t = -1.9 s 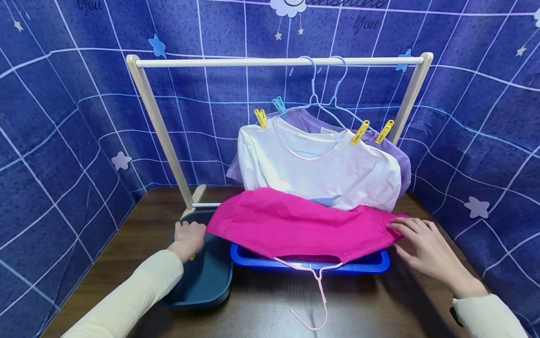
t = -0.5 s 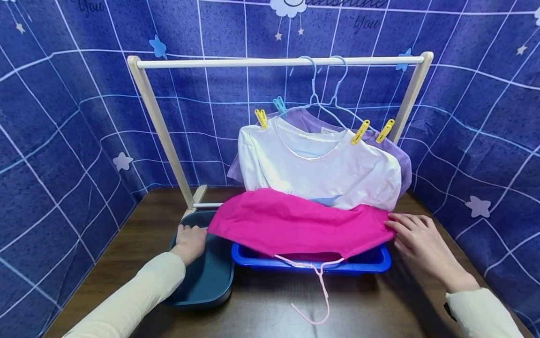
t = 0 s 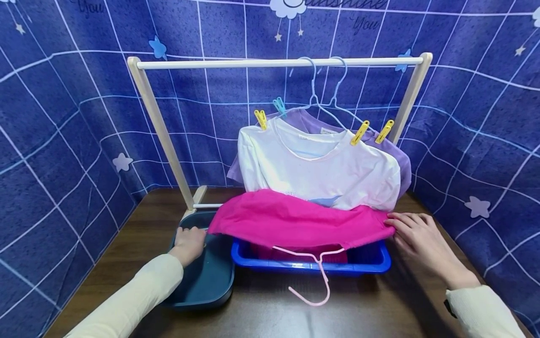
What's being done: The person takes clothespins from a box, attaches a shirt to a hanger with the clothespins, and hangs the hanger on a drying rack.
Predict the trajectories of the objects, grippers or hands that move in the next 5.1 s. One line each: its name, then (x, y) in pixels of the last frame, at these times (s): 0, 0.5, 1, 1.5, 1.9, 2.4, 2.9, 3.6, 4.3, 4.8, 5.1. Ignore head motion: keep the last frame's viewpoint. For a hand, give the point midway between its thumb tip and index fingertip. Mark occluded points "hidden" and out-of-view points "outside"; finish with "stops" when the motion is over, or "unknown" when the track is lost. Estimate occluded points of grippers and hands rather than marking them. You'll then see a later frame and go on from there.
pink hanger: (319, 261) (318, 245) (316, 226) (315, 212) (315, 203) (316, 195) (316, 187) (315, 184) stops
yellow clothespin: hidden hidden hidden (201, 217) (208, 195) (223, 183) (239, 184) (248, 192) stops
left hand: (196, 244) (199, 240) (195, 229) (195, 213) (203, 196) (216, 185) (230, 185) (238, 192) (241, 195) stops
right hand: (383, 227) (385, 222) (383, 217) (386, 214) (385, 212) (385, 209) (383, 205) stops

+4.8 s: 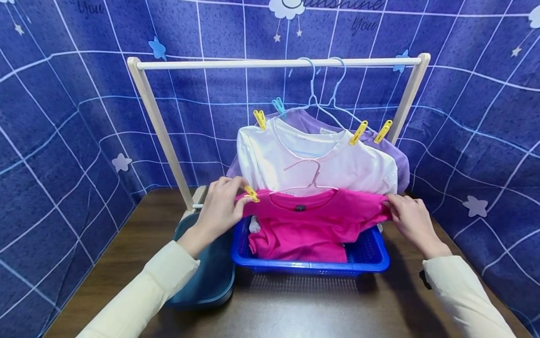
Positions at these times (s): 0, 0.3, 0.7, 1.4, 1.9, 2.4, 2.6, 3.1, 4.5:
left hand: (243, 193) (243, 193) (225, 193) (207, 210) (203, 220) (202, 223) (200, 225) (199, 229) (198, 224)

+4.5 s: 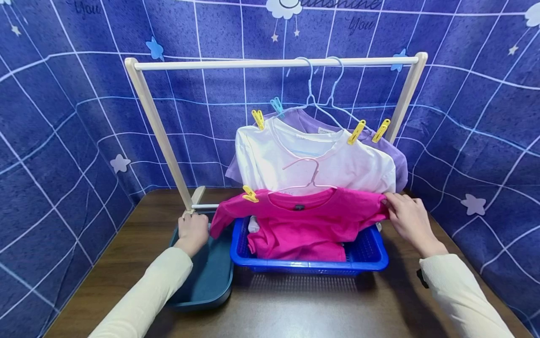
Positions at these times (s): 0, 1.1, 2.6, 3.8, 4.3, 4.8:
pink T-shirt: (300, 223) (299, 223) (300, 222) (327, 225) (333, 230) (331, 233)
light blue clothespin: hidden (214, 200) (252, 174) (324, 205) (341, 200) hidden
left hand: (197, 225) (205, 201) (245, 177) (316, 205) (336, 198) (342, 185)

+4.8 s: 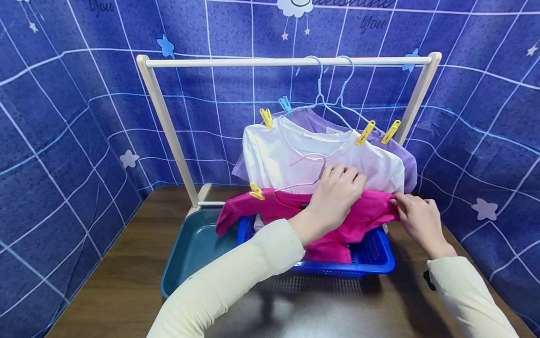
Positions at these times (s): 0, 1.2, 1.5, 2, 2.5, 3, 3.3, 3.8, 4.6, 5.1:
pink T-shirt: (337, 234) (339, 234) (339, 235) (334, 235) (329, 235) (319, 233) (312, 227) (306, 223) stops
left hand: (350, 186) (363, 186) (364, 185) (358, 181) (353, 187) (330, 196) (308, 193) (273, 184) (242, 191) (236, 197)

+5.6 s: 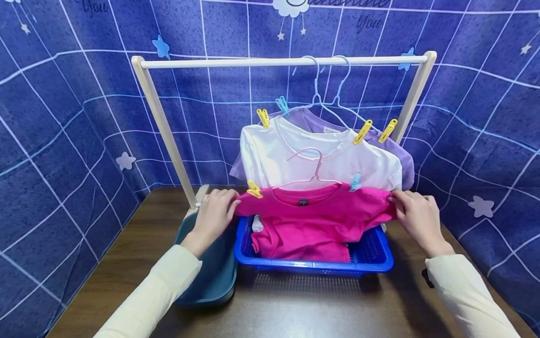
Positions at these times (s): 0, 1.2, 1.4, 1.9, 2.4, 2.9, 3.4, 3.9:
pink T-shirt: (304, 222) (299, 200) (297, 194) (294, 182) (291, 178) (290, 177) (288, 182) hidden
pink hanger: (316, 176) (302, 130) (299, 116) (289, 94) (285, 88) (284, 87) (278, 96) (283, 99)
yellow clothespin: (254, 190) (236, 149) (233, 139) (226, 116) (223, 109) (223, 108) (223, 120) (237, 118)
light blue clothespin: (355, 182) (348, 142) (346, 132) (336, 110) (328, 102) (326, 100) (318, 110) (319, 114)
left hand: (234, 199) (216, 162) (212, 152) (204, 130) (201, 122) (201, 123) (203, 136) unknown
right hand: (387, 197) (392, 168) (390, 160) (381, 140) (373, 133) (373, 128) (364, 137) unknown

